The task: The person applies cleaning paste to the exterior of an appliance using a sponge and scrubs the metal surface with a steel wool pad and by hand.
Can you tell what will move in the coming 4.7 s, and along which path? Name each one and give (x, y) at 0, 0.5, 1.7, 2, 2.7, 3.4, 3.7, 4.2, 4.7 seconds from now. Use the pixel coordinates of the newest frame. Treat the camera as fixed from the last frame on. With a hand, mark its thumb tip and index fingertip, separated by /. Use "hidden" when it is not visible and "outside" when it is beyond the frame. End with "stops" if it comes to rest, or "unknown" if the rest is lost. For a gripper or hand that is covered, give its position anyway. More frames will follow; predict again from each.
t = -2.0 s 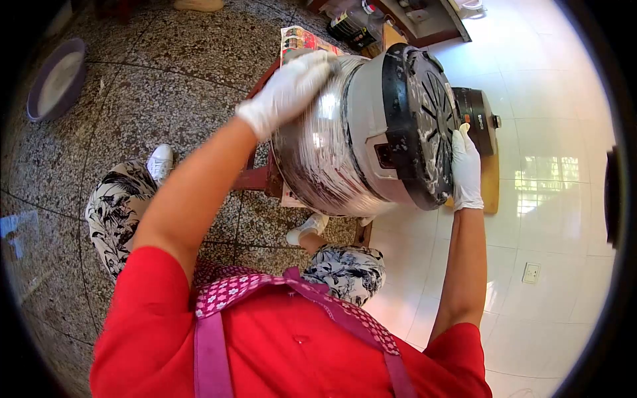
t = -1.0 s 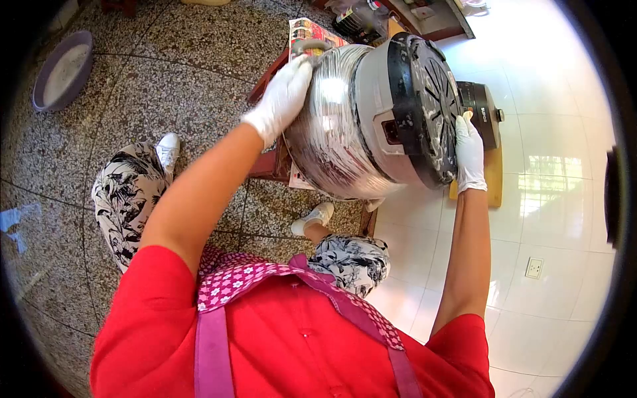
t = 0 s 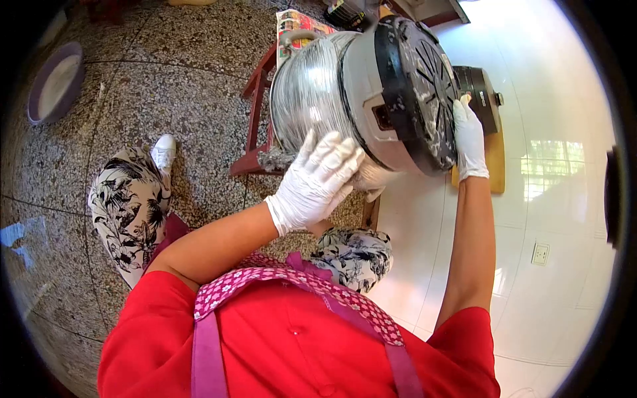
steel wool pad: (294, 160) hidden hidden (304, 64) hidden hidden (315, 159) (308, 161) (301, 163)
left hand: (337, 178)/(355, 145) (368, 35)/(374, 41) (341, 39)/(343, 41) (301, 61)/(307, 47) (303, 66)/(306, 48) (296, 63)/(300, 54) (331, 161)/(291, 131) (318, 58)/(315, 45) (349, 180)/(376, 174)
right hand: (454, 100)/(454, 97) (457, 110)/(463, 101) (458, 109)/(464, 101) (458, 106)/(457, 97) (455, 104)/(460, 98) (454, 98)/(451, 99) (451, 95)/(444, 97) (449, 93)/(454, 89) (448, 88)/(461, 88)

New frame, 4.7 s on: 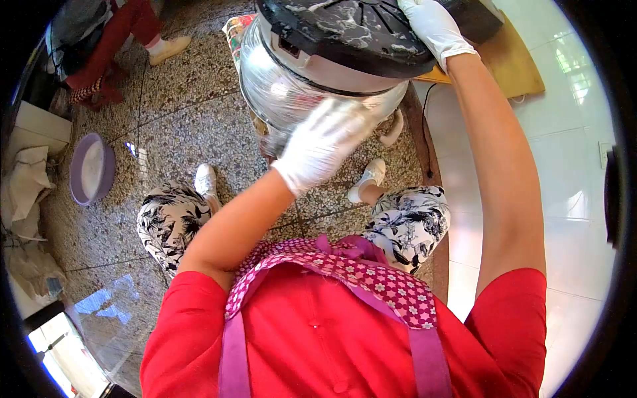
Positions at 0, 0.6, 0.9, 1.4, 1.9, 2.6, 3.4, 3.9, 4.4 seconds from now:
large steel cooker with black base: (333, 58) (329, 60) (334, 57) (338, 58) (347, 49) (327, 35) (314, 42) (333, 46) (319, 41)
steel wool pad: (284, 142) (319, 129) (340, 125) (216, 85) (224, 79) (227, 114) (237, 175) (258, 170) (259, 160)
left hand: (342, 139)/(367, 121) (355, 144)/(377, 129) (344, 158)/(367, 145) (212, 87)/(224, 73) (245, 32)/(239, 30) (228, 22)/(225, 28) (240, 134)/(246, 138) (264, 142)/(274, 147) (261, 134)/(263, 140)
right hand: outside outside outside (447, 18)/(438, 11) (398, 133)/(401, 117) (420, 131)/(422, 109) (386, 38)/(382, 30) outside (410, 13)/outside

